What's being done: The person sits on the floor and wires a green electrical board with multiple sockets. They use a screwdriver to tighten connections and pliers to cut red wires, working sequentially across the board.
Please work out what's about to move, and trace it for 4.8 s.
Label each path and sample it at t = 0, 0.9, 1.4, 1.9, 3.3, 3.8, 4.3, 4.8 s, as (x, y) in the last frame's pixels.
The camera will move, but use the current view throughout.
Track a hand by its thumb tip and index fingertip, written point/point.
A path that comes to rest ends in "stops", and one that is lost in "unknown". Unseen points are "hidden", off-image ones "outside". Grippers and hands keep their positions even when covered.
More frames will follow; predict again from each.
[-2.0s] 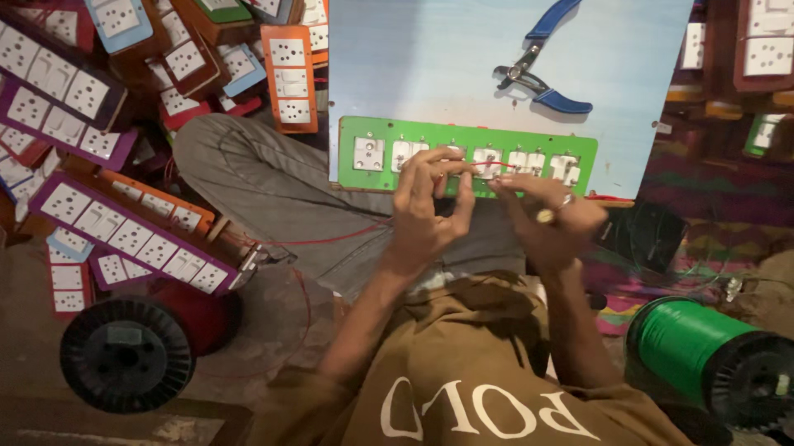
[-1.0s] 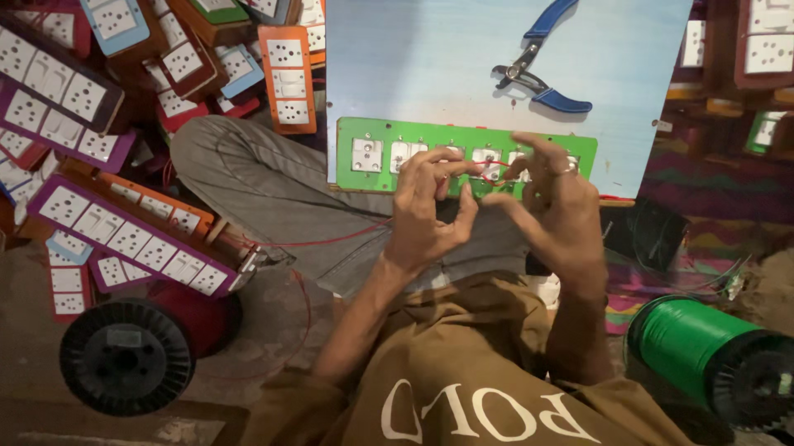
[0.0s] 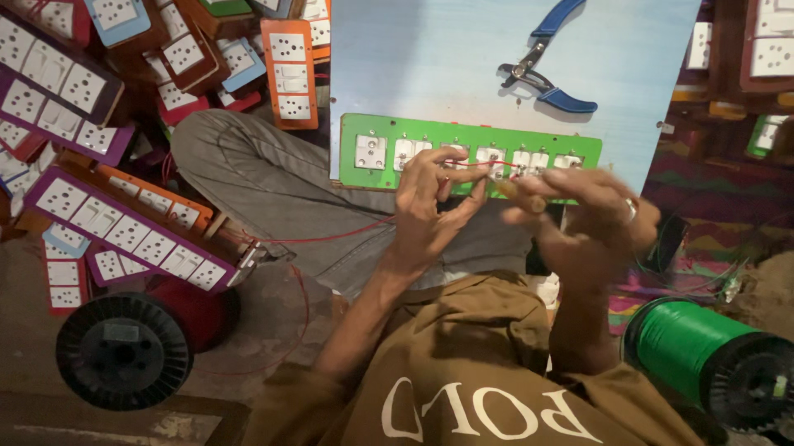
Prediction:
yellow-handled screwdriver: (515, 186) (509, 181) (502, 177) (484, 179) (472, 196) (462, 184) stops
red wire: (354, 232) (349, 235) (332, 237) (334, 236) (331, 240) (326, 240) (329, 239) (333, 261)
left hand: (484, 183)/(476, 164) (477, 186)/(476, 164) (452, 177)/(428, 154) (448, 179)/(424, 168) (449, 185)/(426, 193) (415, 196)/(428, 174) (419, 186)/(432, 168) (416, 197)/(431, 165)
right hand: (528, 187)/(533, 170) (520, 193)/(516, 175) (518, 173)/(531, 150) (469, 196)/(483, 175) (458, 197)/(453, 186) (466, 188)/(463, 190) (480, 183)/(470, 186) (490, 187)/(472, 183)

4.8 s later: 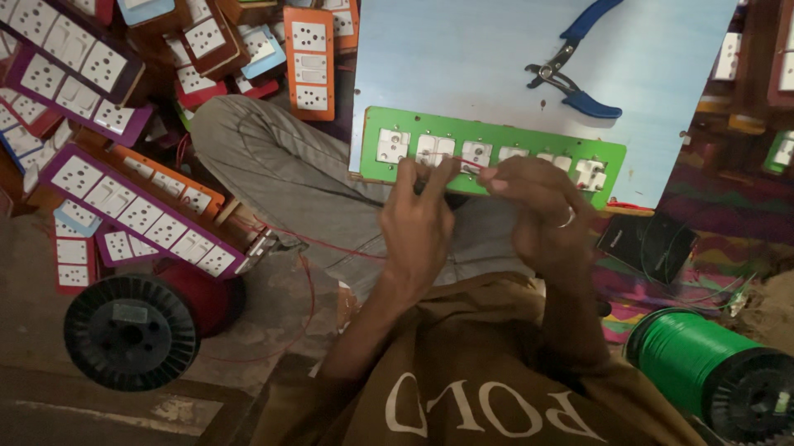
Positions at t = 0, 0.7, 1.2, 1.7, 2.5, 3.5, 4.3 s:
green socket board: (493, 156) (516, 156) (519, 158) (520, 158) (519, 157) (497, 192) (485, 192)
yellow-handled screwdriver: (481, 177) (504, 176) (521, 175) (541, 176) (584, 117) (548, 115) (548, 115)
blue-handled pliers: (566, 68) (566, 68) (566, 68) (566, 68) (566, 68) (696, 134) (550, 167)
red wire: (347, 250) (350, 248) (357, 248) (362, 247) (357, 250) (345, 237) (343, 231)
left hand: (434, 191)/(452, 159) (459, 176)/(474, 160) (491, 183)/(495, 160) (482, 192)/(505, 155) (499, 175)/(494, 160) (476, 182)/(467, 168) (458, 185)/(467, 173)
right hand: (513, 185)/(498, 179) (509, 184)/(496, 191) (528, 181)/(533, 169) (537, 188)/(543, 166) (621, 148)/(648, 122) (647, 135)/(637, 134) (518, 166)/(533, 152)

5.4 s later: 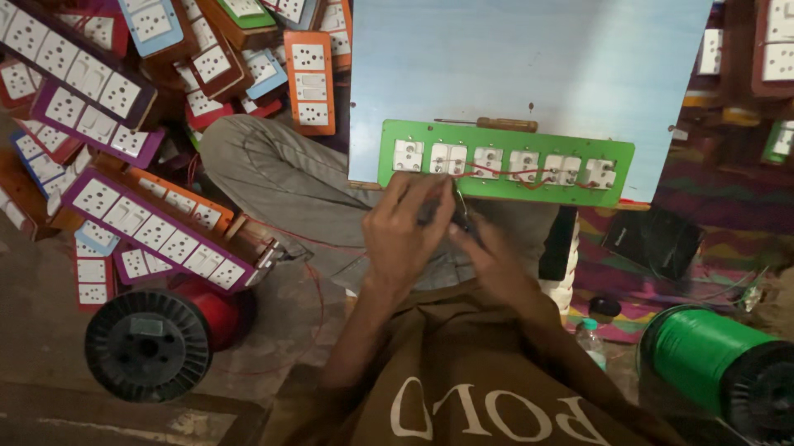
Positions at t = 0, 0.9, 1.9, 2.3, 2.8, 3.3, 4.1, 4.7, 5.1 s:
yellow-handled screwdriver: (494, 124) (494, 124) (494, 124) (494, 124) (492, 124) (495, 178) (472, 211) (463, 215) (477, 158)
blue-handled pliers: (457, 216) (496, 226) (530, 196) (603, 170) (517, 68) stops
red wire: (335, 245) (330, 233) (346, 218) (341, 222) (333, 225) (334, 228) (335, 226) (333, 227) (328, 228)
left hand: (446, 188)/(442, 174) (456, 200)/(434, 215) (491, 178)/(477, 169) (516, 182)/(477, 168) (453, 177)/(434, 170) (463, 161)/(439, 161) (443, 168)/(439, 161) (438, 170)/(440, 155) (437, 174)/(422, 168)
right hand: (458, 235)/(456, 213) (477, 239)/(487, 210) (517, 213)/(534, 148) (539, 184)/(581, 129) (511, 124)/(512, 120) (493, 179)/(496, 168) (459, 183)/(469, 177) (467, 179)/(462, 166) (466, 179)/(497, 130)

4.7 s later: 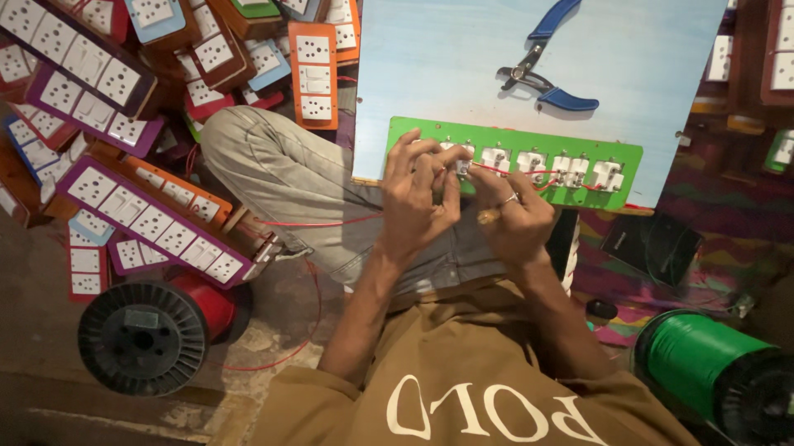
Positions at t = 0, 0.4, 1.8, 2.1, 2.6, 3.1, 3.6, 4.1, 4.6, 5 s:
yellow-handled screwdriver: (484, 213) (507, 155) (499, 187) (484, 182) (489, 176) (470, 184) (473, 178) (454, 175) stops
red wire: (345, 222) (341, 223) (340, 226) (338, 225) (337, 223) (335, 225) (332, 223) (330, 225) (323, 269) (330, 264)
left hand: (453, 168)/(456, 153) (452, 172)/(439, 165) (461, 180)/(449, 172) (459, 179)/(442, 173) (457, 175)/(425, 179) (447, 174)/(431, 174) (448, 172)/(428, 168) (429, 193)/(414, 189) (422, 204)/(433, 166) (425, 196)/(436, 162)
right hand: (480, 177)/(477, 165) (481, 178)/(515, 129) (490, 184)/(492, 163) (486, 188)/(487, 162) (506, 171)/(527, 145) (454, 190)/(477, 166) (451, 196)/(481, 164) (474, 187)/(464, 175) stops

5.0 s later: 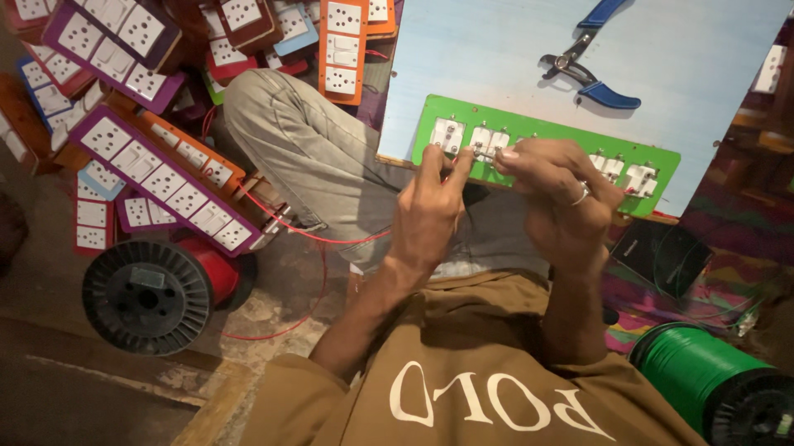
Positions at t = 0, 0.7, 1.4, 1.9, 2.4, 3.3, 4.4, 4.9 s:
yellow-handled screwdriver: (493, 160) (494, 158) (501, 160) (511, 159) (506, 157) (573, 93) (534, 114) (534, 114)
blue-handled pliers: (583, 59) (583, 59) (583, 59) (583, 59) (583, 59) (583, 59) (457, 204) (461, 219)
red wire: (347, 242) (351, 224) (355, 213) (355, 219) (355, 217) (353, 222) (324, 213) (312, 215)
left hand: (451, 181)/(469, 147) (456, 172)/(465, 149) (486, 164)/(461, 145) (484, 161)/(457, 137) (480, 162)/(459, 138) (484, 156)/(464, 127) (426, 159)/(415, 123) (433, 181)/(412, 151)
right hand: (506, 173)/(510, 157) (519, 163)/(512, 162) (537, 160)/(527, 155) (507, 164)/(507, 149) (503, 172)/(513, 146) (568, 121)/(606, 109) (456, 221)/(441, 205) (442, 229)/(454, 192)

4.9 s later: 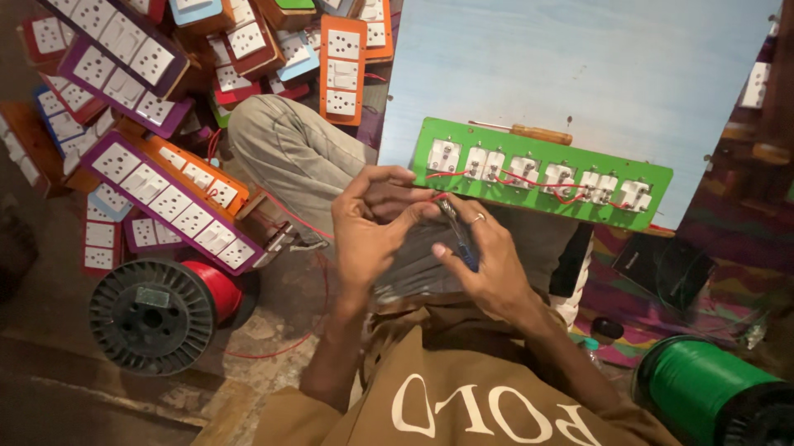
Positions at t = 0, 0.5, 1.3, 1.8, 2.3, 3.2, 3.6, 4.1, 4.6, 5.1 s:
yellow-handled screwdriver: (526, 133) (526, 133) (526, 133) (526, 133) (542, 133) (476, 155) (494, 174) (512, 193) (482, 206) (476, 206)
blue-handled pliers: (460, 233) (482, 228) (520, 202) (566, 194) (572, 49) stops
red wire: (316, 230) (321, 214) (349, 208) (352, 206) (328, 208) (328, 208) (332, 205) stops
left hand: (432, 197)/(412, 168) (448, 201)/(409, 218) (480, 190)/(464, 172) (513, 200)/(464, 172) (437, 176)/(415, 162) (444, 170)/(409, 175) (447, 178)/(426, 165) (443, 162)/(409, 163) (442, 170)/(406, 164) (436, 166)/(405, 160)
right hand: (442, 243)/(453, 207) (463, 246)/(463, 222) (515, 224)/(535, 177) (539, 202)/(546, 186) (550, 132)/(551, 126) (454, 165)/(479, 132) (456, 181)/(451, 167) (472, 185)/(484, 174) (459, 177)/(467, 171) (453, 180)/(458, 170)

